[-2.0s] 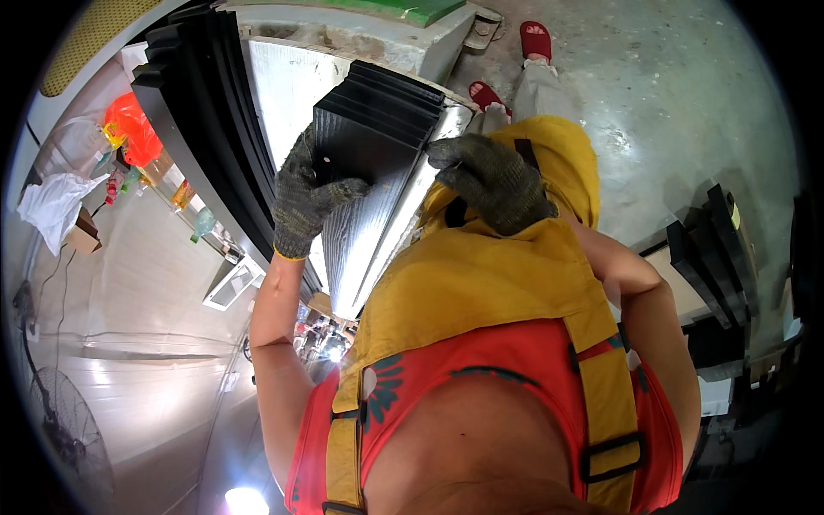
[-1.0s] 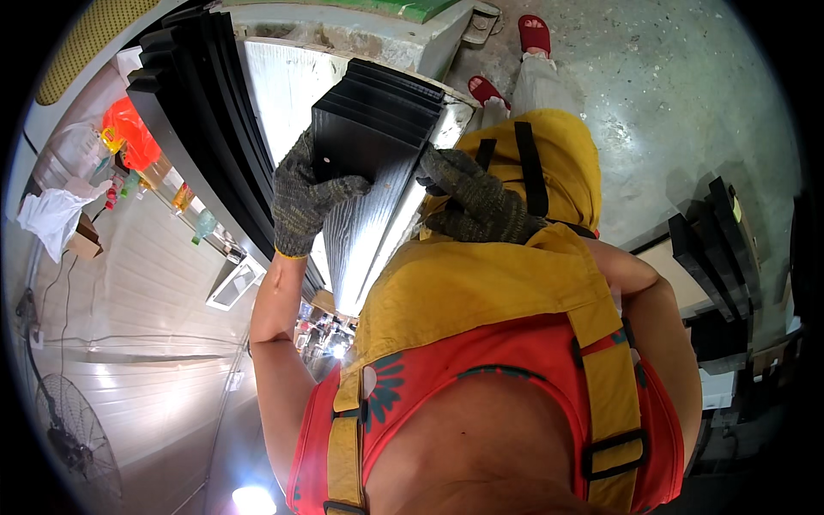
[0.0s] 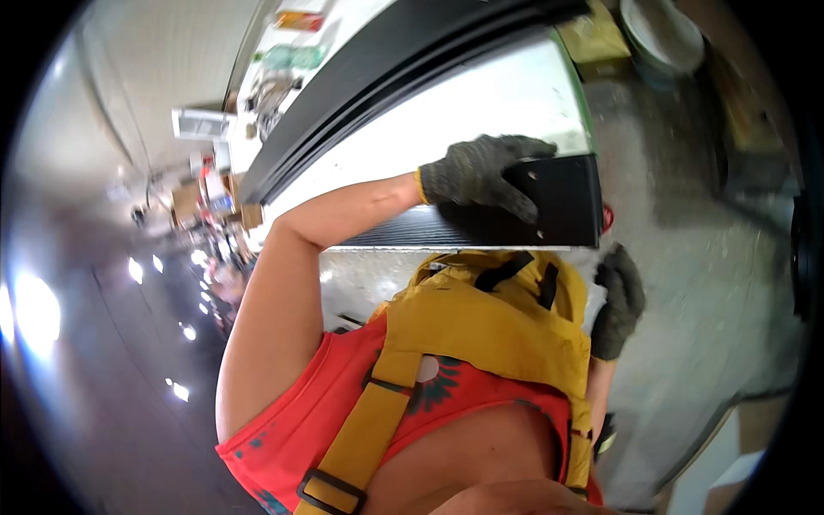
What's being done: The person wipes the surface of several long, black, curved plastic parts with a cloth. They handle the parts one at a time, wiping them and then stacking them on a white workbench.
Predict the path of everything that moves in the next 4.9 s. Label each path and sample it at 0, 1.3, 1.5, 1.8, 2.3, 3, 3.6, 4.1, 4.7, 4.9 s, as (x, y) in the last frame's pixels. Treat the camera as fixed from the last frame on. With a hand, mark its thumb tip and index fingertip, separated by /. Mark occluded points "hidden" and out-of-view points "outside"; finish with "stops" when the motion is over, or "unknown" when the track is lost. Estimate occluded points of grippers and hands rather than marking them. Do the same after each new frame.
grey crumpled cloth: (272, 93) (275, 123) (281, 129) (265, 134) (291, 149) (387, 36) (646, 143) (584, 242) (633, 306) (639, 311)
green translucent plastic bottle: (294, 57) (294, 57) (294, 57) (294, 57) (294, 57) (294, 57) (274, 63) (310, 157) (509, 314) (517, 318)
left hand: (528, 218)/(550, 151) (295, 136)/(287, 112) (296, 136)/(293, 122) (265, 125)/(264, 122) (289, 169)/(281, 141) (330, 36)/(298, 36) (280, 52)/(272, 48) (282, 143)/(304, 105) (522, 318)/(559, 310) (546, 314)/(568, 321)
right hand: (607, 272)/(612, 250) (509, 218)/(511, 196) (509, 215)/(502, 194) (481, 210)/(484, 185) (300, 139)/(312, 118) (382, 71)/(363, 29) (645, 150)/(670, 120) (578, 241)/(619, 222) (616, 289)/(668, 281) (610, 282)/(660, 264)

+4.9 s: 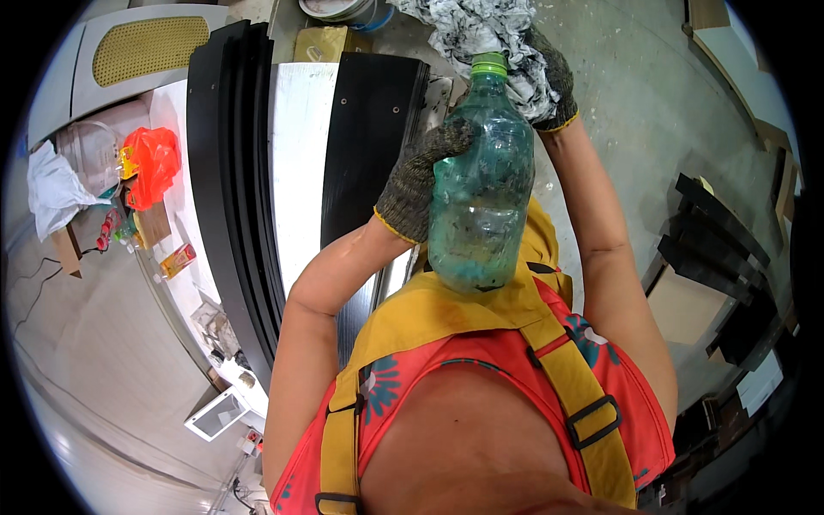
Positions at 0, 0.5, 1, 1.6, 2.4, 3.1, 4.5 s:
grey crumpled cloth: (489, 39) (489, 39) (498, 75) (425, 60) (332, 108) (330, 96) (364, 59)
green translucent plastic bottle: (482, 183) (473, 162) (292, 190) (300, 199) (273, 230) (265, 249) hidden
left hand: (462, 131)/(491, 119) (460, 152)/(458, 106) (300, 202)/(264, 184) (320, 198)/(272, 167) (298, 190)/(295, 170) (278, 194)/(306, 172) unknown
right hand: (462, 69)/(448, 16) (481, 57)/(483, 22) (512, 46)/(516, 27) (435, 56)/(438, 25) (373, 128)/(352, 92) (400, 122)/(388, 81) (372, 34)/(357, 29)

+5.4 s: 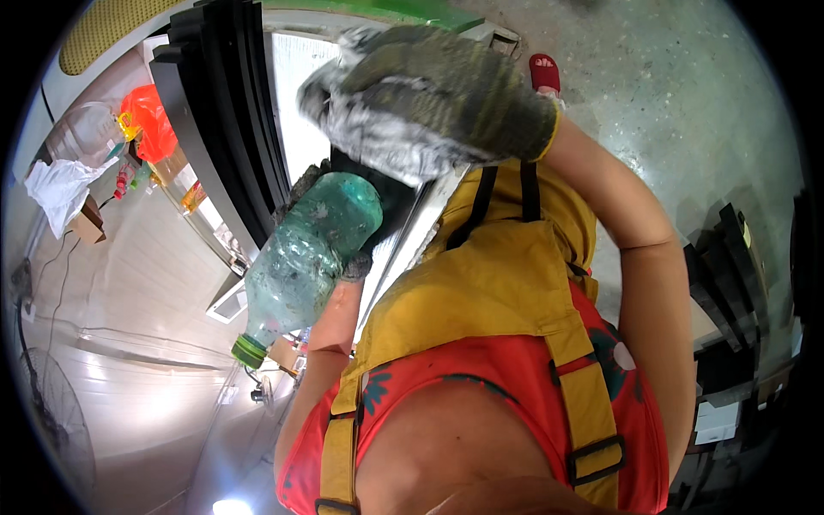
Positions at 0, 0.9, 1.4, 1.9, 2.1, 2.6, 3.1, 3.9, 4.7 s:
grey crumpled cloth: (380, 122) (524, 101) (416, 110) (445, 103) (461, 101) (477, 91) (356, 229) (508, 85) (511, 96)
green translucent plastic bottle: (309, 257) (301, 248) (294, 242) (291, 234) (290, 233) (285, 227) (252, 241) hidden hidden
left hand: (310, 201)/(335, 177) (296, 196)/(316, 165) (301, 198)/(314, 164) (310, 204)/(320, 169) stops
right hand: (394, 121)/(351, 79) (511, 68)/(499, 45) (450, 72)/(429, 47) (459, 80)/(454, 46) (445, 115)/(447, 80) (522, 102)/(511, 67) (428, 207)/(377, 182) (507, 88)/(497, 50) (497, 52)/(493, 28)

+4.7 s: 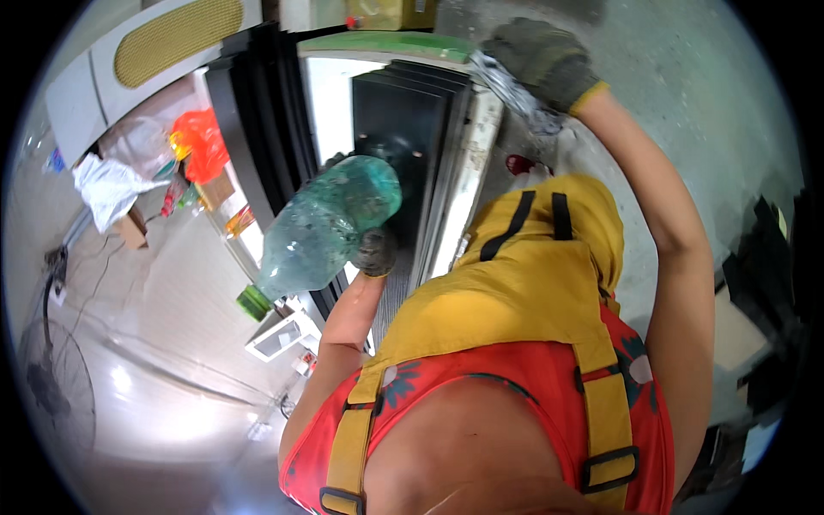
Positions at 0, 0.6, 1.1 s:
grey crumpled cloth: (515, 95) (443, 82) (517, 56)
right hand: (495, 57)/(488, 37) (461, 72)/(444, 53) (531, 31)/(503, 11)

